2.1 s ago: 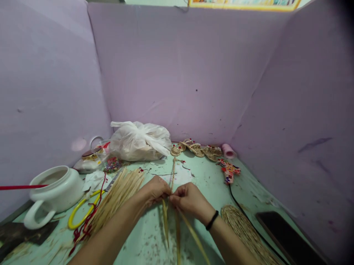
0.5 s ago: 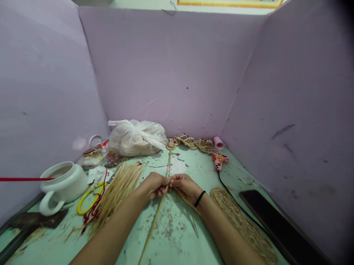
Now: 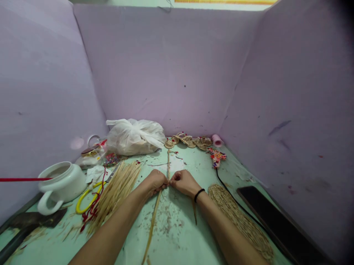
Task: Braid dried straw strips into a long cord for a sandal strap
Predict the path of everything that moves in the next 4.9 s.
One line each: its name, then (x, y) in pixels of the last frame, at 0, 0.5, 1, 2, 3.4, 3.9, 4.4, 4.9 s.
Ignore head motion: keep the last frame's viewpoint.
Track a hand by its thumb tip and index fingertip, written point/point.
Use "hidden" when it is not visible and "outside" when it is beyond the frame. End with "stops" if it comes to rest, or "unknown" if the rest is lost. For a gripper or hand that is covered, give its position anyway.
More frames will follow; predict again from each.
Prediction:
left hand: (169, 184)/(166, 185) (167, 182)/(164, 184) (168, 183)/(166, 186) (168, 182)/(169, 186) (166, 185)/(165, 187) (169, 195)/(169, 198) (167, 185)/(165, 188) (168, 185)/(166, 188)

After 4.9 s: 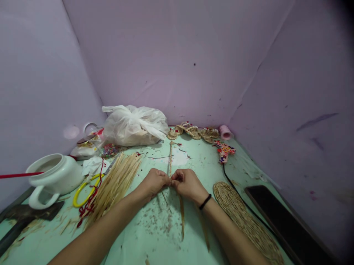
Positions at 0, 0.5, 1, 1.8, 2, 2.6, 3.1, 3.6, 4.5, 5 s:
dried straw strip: hidden hidden hidden hidden hidden (120, 190) (140, 201) (145, 200) (139, 206) (148, 211)
left hand: (170, 182)/(168, 184) (168, 184)/(167, 186) (168, 181)/(166, 184) (128, 160)/(128, 161) (138, 165)/(137, 167) (135, 166)/(137, 167) (161, 186)/(161, 187) (164, 182)/(166, 184) (156, 176)/(156, 177) (156, 190)/(156, 188)
right hand: (173, 183)/(170, 182) (174, 191)/(169, 192) (168, 179)/(169, 183) (167, 179)/(169, 183) (168, 180)/(170, 183) (168, 179)/(170, 183) (169, 179)/(169, 183) (168, 179)/(169, 183) (167, 180)/(170, 183) (167, 183)/(171, 184)

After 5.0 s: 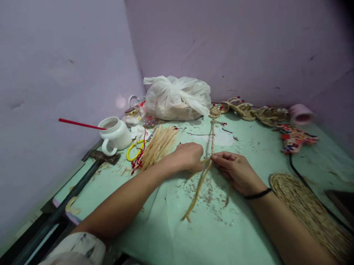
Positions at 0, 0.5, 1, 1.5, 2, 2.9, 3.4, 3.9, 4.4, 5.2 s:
dried straw strip: hidden hidden (154, 148) (183, 173) (204, 155) (198, 184) (202, 188) hidden hidden hidden
right hand: (211, 157)/(214, 160) (210, 155)/(212, 159) (210, 155)/(212, 160) (212, 155)/(213, 158) (216, 156)/(218, 159) (216, 155)/(216, 158) (218, 155)/(219, 157) (218, 156)/(219, 161) (219, 158)/(218, 159) (218, 161)/(219, 160)

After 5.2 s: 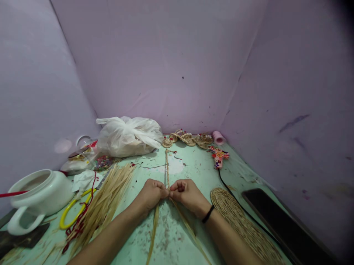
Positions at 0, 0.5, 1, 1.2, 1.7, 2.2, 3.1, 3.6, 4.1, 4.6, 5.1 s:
braided straw cord: (168, 184) (167, 186) (164, 183) (165, 184) (162, 187) (163, 186) (161, 185) (161, 185) (160, 184) (162, 185) (162, 189)
left hand: (168, 193)/(167, 197) (166, 195)/(163, 195) (165, 194)/(162, 197) (164, 196)/(162, 199) (162, 194)/(159, 196) (165, 194)/(160, 197) (162, 193)/(157, 195) (157, 197)/(156, 200) (164, 200)/(163, 207) (161, 197)/(159, 200) (161, 197)/(159, 199)
right hand: (170, 195)/(170, 194) (170, 202)/(166, 207) (167, 186)/(167, 191) (165, 194)/(167, 198) (177, 201)/(180, 209) (188, 244)/(190, 250) (180, 202)/(179, 198) (163, 194)/(164, 197) (159, 192)/(162, 196) (162, 196)/(163, 196) (163, 203)/(162, 210)

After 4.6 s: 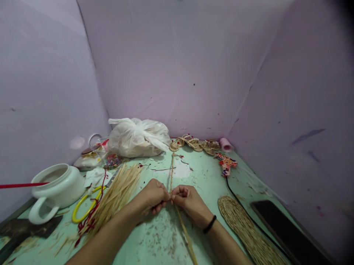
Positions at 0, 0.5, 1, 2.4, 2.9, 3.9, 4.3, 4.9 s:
dried straw strip: hidden hidden hidden (119, 213) (143, 222) (159, 241) (173, 239) hidden
left hand: (169, 199)/(168, 202) (170, 199)/(168, 201) (168, 202)/(166, 203) (146, 190)/(146, 193) (165, 203)/(163, 207) (169, 202)/(167, 205) (171, 202)/(166, 204) (174, 206)/(171, 205)
right hand: (171, 198)/(171, 199) (172, 205)/(171, 212) (170, 197)/(172, 202) stops

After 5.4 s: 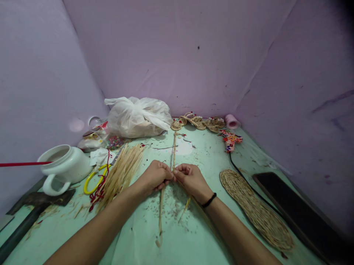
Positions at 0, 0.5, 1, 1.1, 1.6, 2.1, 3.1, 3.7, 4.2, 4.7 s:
left hand: (173, 177)/(174, 180) (172, 178)/(171, 179) (171, 177)/(169, 178) (170, 178)/(169, 180) (166, 180)/(167, 182) unknown
right hand: (173, 172)/(174, 176) (180, 177)/(179, 182) (173, 171)/(175, 180) (175, 167)/(174, 172) (174, 175)/(175, 179) (171, 176)/(175, 178) (172, 175)/(175, 179) (173, 175)/(175, 175) (172, 176)/(174, 178) (178, 177)/(177, 180)

